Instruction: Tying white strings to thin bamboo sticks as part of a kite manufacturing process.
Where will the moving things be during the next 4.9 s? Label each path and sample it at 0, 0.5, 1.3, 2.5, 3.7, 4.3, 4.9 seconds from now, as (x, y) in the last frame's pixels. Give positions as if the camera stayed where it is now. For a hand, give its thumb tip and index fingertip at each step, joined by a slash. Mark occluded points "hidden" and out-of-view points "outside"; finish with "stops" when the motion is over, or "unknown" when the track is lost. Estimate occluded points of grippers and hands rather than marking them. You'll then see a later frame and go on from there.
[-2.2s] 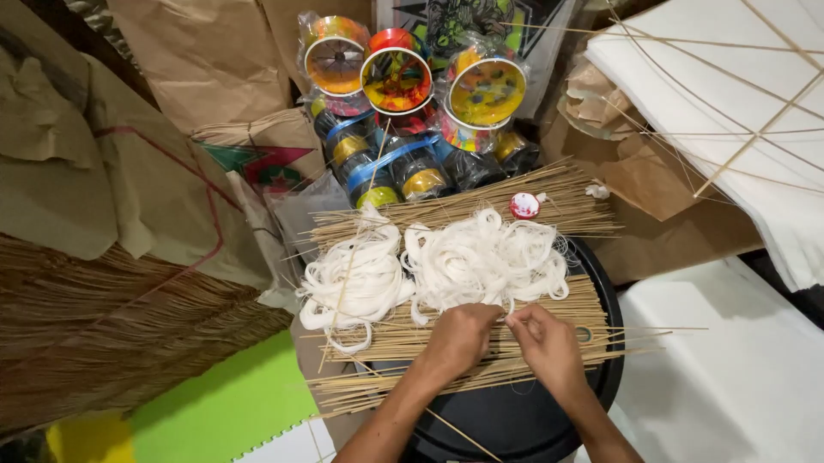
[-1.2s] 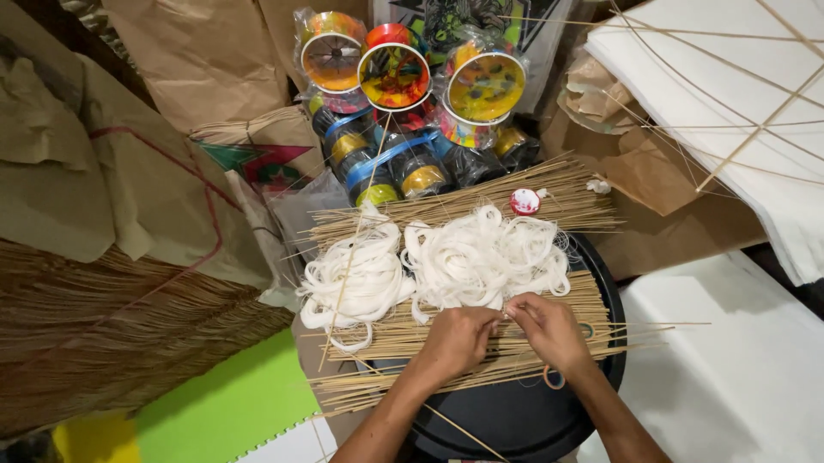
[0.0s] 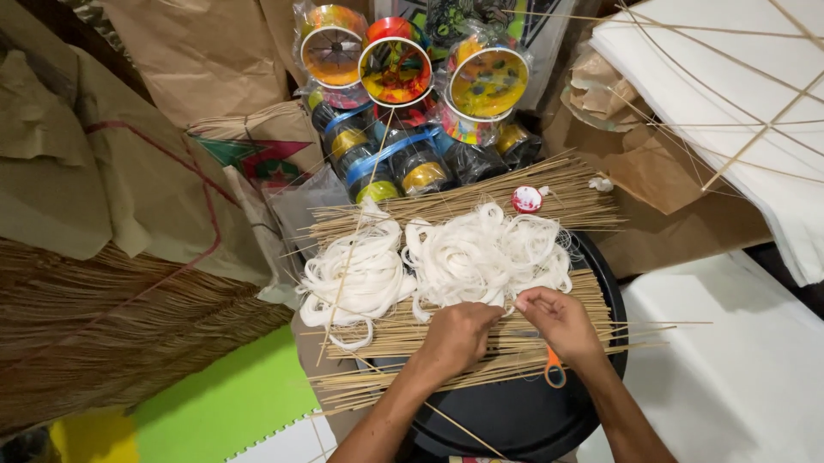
right hand: (519, 307)/(513, 301) (508, 314)/(501, 303) (518, 316)/(509, 311) (510, 305)/(505, 300) (514, 322)/(511, 322) (517, 312)/(515, 314) (509, 318)/(509, 323)

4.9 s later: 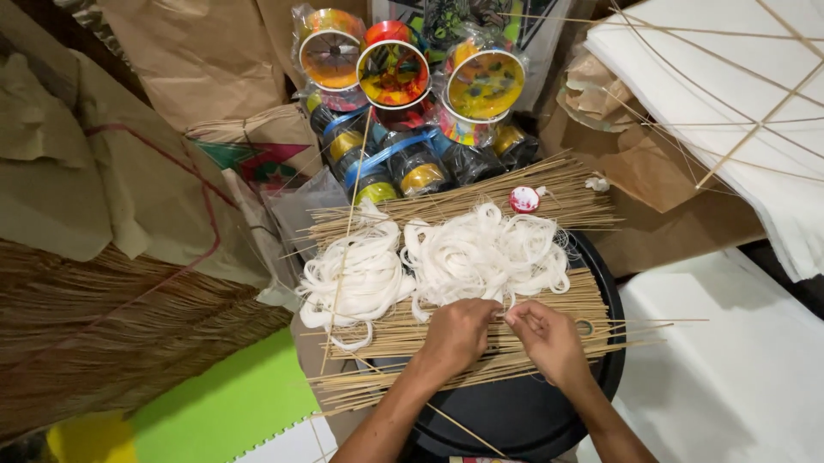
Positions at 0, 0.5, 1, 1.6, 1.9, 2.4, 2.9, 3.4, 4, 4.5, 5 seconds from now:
right hand: (508, 317)/(508, 322) (510, 322)/(504, 316) (510, 321)/(504, 315) (513, 326)/(503, 320) (516, 309)/(507, 301) (515, 313)/(505, 306) (516, 315)/(508, 307) (518, 315)/(509, 309) (517, 316)/(510, 312) (518, 314)/(512, 311) (522, 313)/(516, 310)

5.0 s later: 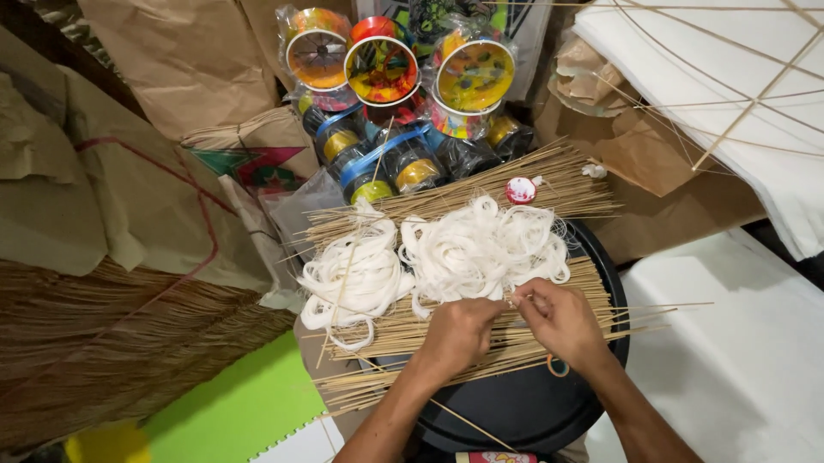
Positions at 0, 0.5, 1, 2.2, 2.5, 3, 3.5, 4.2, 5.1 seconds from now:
bamboo cross kite frame with string: (339, 301) (343, 300) (366, 317) (412, 305) (403, 300) (405, 292) (404, 290) (422, 242) (461, 227)
left hand: (489, 311)/(507, 309) (493, 307)/(508, 302) (499, 229)/(506, 224) (406, 69)/(410, 69) (411, 73)/(418, 73) (418, 73)/(423, 72) (418, 86)/(420, 85) (462, 192)/(466, 185) (438, 231)/(443, 231)
right hand: (523, 306)/(517, 303) (526, 303)/(521, 301) (497, 300)/(483, 315) (502, 348)/(503, 368) (539, 324)/(571, 277) (438, 176)/(423, 189) (416, 307)/(421, 312) (480, 260)/(468, 264) (532, 216)/(526, 222)

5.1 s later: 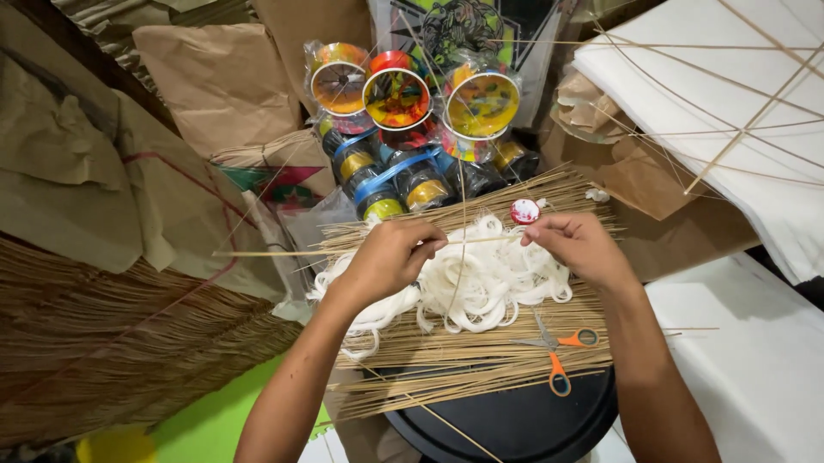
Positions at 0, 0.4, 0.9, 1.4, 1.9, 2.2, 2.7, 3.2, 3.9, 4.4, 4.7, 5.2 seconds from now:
bamboo cross kite frame with string: (463, 242) (462, 238) (464, 260) (469, 264) (470, 267) (470, 267) (471, 258) (510, 128) (476, 150) (438, 231) (423, 240) (387, 184)
left hand: (441, 244)/(446, 245) (441, 246)/(449, 245) (457, 265)/(457, 264) (464, 260)/(468, 255) (468, 265)/(468, 259) (470, 267)/(468, 257) (461, 268)/(467, 260) (417, 351)/(426, 325) (314, 331)/(323, 303) (452, 256)/(443, 224) (464, 226)/(458, 209) (406, 160)/(420, 157)
right hand: (530, 233)/(525, 239) (530, 195)/(526, 211) (487, 196)/(488, 205) (492, 200)/(493, 210) (487, 205)/(492, 216) (488, 204)/(492, 214) (498, 198)/(500, 208) (604, 81)/(590, 105) (547, 117)/(543, 133) (483, 183)/(482, 184) (463, 193)/(466, 196) (431, 134)/(434, 139)

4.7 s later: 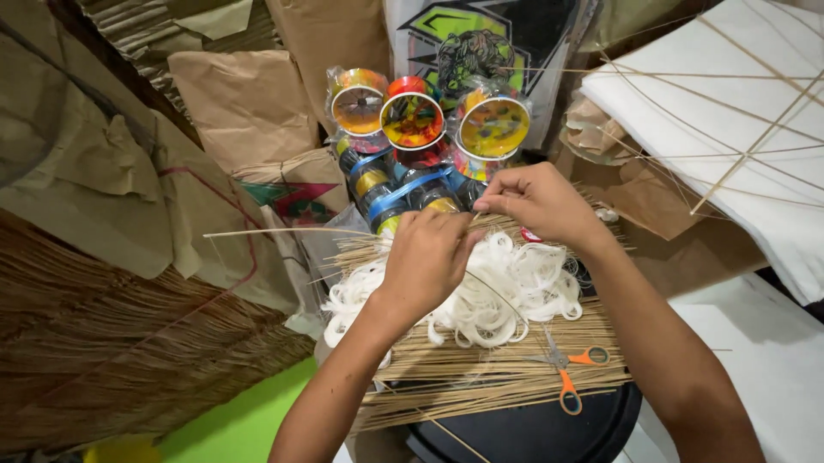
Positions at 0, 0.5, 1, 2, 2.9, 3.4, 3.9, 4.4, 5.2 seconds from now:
bamboo cross kite frame with string: (438, 251) (406, 197) (388, 183) (487, 173) (459, 279) (463, 290) (469, 299) (468, 306) (469, 313)
left hand: (477, 238)/(471, 222) (424, 175)/(437, 172) (419, 157)/(439, 153) (483, 285)/(486, 286) (479, 256)/(486, 239) (481, 269)/(491, 256) (486, 279)/(496, 267) (485, 286)/(496, 273) (493, 290)/(502, 284)
right hand: (477, 207)/(479, 209) (447, 151)/(450, 156) (455, 132)/(460, 137) (533, 140)/(537, 146) (493, 239)/(490, 234) (526, 235)/(506, 244) (515, 263)/(514, 267) (517, 269)/(517, 266) (504, 269)/(507, 265)

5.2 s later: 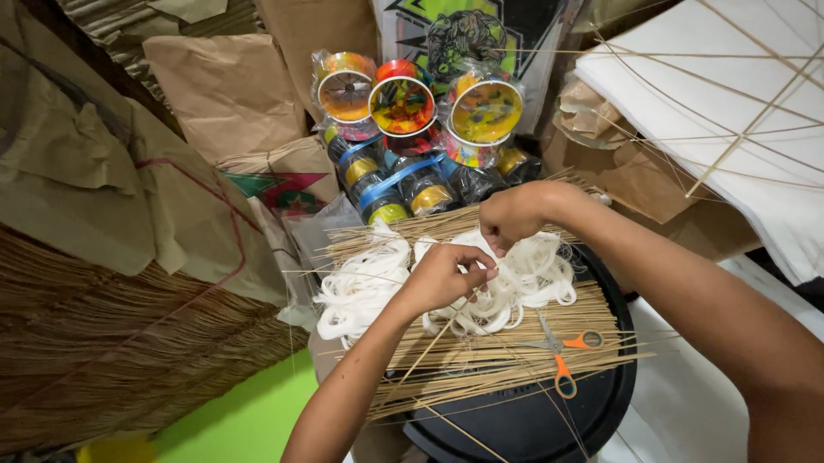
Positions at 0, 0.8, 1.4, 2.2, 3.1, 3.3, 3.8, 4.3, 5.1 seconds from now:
bamboo cross kite frame with string: (463, 302) (457, 299) (446, 296) (445, 294) (443, 293) (444, 293) (446, 294) stops
left hand: (488, 278)/(497, 272) (481, 259)/(485, 257) (469, 248)/(473, 246) (466, 248)/(472, 244) (464, 245)/(472, 239) (465, 247)/(472, 239) (468, 250)/(475, 246) (469, 250)/(474, 244) (470, 259)/(473, 253)
right hand: (498, 256)/(502, 252) (488, 247)/(490, 246) (473, 236)/(476, 232) (473, 235)/(475, 233) (476, 238)/(474, 234) (475, 238)/(474, 234) (476, 240)/(479, 237) (481, 230)/(481, 228) (484, 227)/(485, 225)

